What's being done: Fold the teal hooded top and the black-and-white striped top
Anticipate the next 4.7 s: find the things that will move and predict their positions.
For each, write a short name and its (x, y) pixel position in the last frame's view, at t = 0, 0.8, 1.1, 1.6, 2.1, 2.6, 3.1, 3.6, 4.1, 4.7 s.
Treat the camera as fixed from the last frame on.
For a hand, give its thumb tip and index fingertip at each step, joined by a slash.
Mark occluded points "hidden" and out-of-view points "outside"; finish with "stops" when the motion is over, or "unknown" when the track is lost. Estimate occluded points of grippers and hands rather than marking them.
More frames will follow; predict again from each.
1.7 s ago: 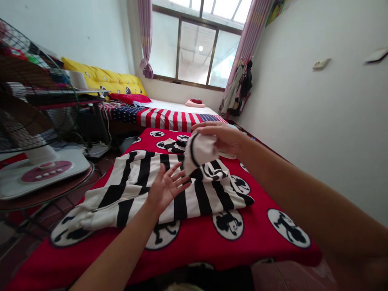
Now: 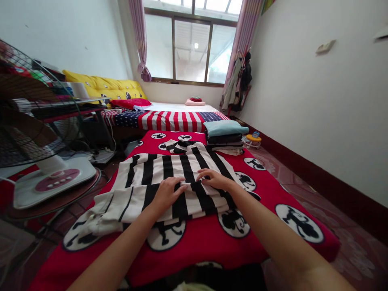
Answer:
black-and-white striped top: (173, 179) (171, 182) (171, 187) (173, 180) (176, 186) (173, 186) (176, 185) (176, 191) (172, 192) (180, 190)
left hand: (186, 186)/(186, 182) (200, 186)/(206, 180) (207, 186)/(207, 173) (198, 191)/(195, 177) (158, 203)/(158, 185) (124, 226)/(140, 208) (121, 224)/(139, 216) (178, 177)/(180, 169) (178, 177)/(179, 168) (176, 175)/(178, 168)
right hand: (204, 181)/(196, 179) (212, 168)/(211, 168) (225, 181)/(230, 185) (218, 186)/(216, 179) (215, 192)/(212, 182) (233, 188)/(239, 182) (239, 196)/(237, 192) (208, 157)/(208, 158) (180, 146)/(180, 136) (197, 123)/(198, 124)

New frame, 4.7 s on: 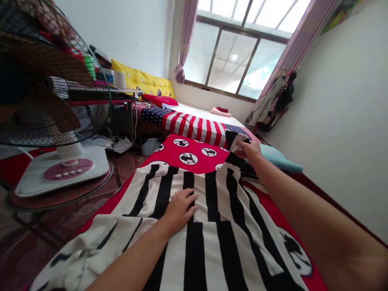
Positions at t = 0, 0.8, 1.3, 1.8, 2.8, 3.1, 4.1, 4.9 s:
black-and-white striped top: (195, 226) (195, 247) (197, 256) (197, 247) (194, 254) (197, 256) (198, 244) (192, 261)
left hand: (197, 207)/(200, 198) (146, 177)/(156, 173) (156, 221)/(153, 220) (160, 201)/(160, 191) (160, 230)/(168, 224) (167, 216)/(172, 213) (160, 234)/(165, 215) (223, 277)/(211, 242)
right hand: (236, 144)/(236, 145) (291, 195)/(286, 184) (291, 227)/(287, 230) (259, 207)/(258, 199) (278, 243)/(280, 243) unknown

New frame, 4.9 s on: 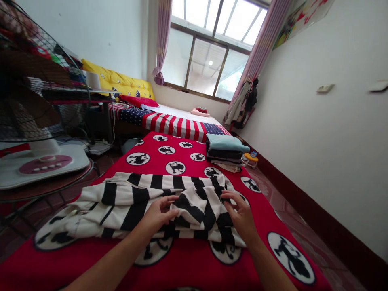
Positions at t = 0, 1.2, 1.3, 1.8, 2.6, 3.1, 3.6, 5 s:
black-and-white striped top: (164, 206) (166, 205) (166, 205) (170, 204) (168, 206) (165, 207) (173, 205) (174, 206)
left hand: (183, 209)/(180, 197) (179, 188)/(180, 189) (178, 187)/(178, 185) (154, 172)/(146, 155) (123, 182)/(119, 175) (126, 181)/(127, 170) (170, 193)/(168, 182) (95, 198)/(103, 191)
right hand: (224, 203)/(220, 199) (224, 197)/(216, 183) (224, 194)/(215, 185) (222, 182)/(218, 179) (222, 183)/(222, 182) (219, 183)/(219, 177) (183, 203)/(183, 190) (107, 201)/(107, 193)

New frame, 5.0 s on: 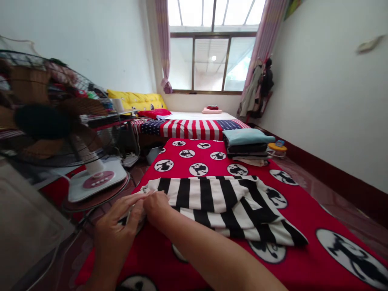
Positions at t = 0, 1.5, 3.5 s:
black-and-white striped top: (206, 206) (241, 202) (226, 189)
left hand: (143, 202)/(147, 196) (237, 208)/(231, 187) (169, 182)/(176, 177)
right hand: (148, 204)/(147, 198) (255, 212)/(261, 200) (256, 189)/(259, 185)

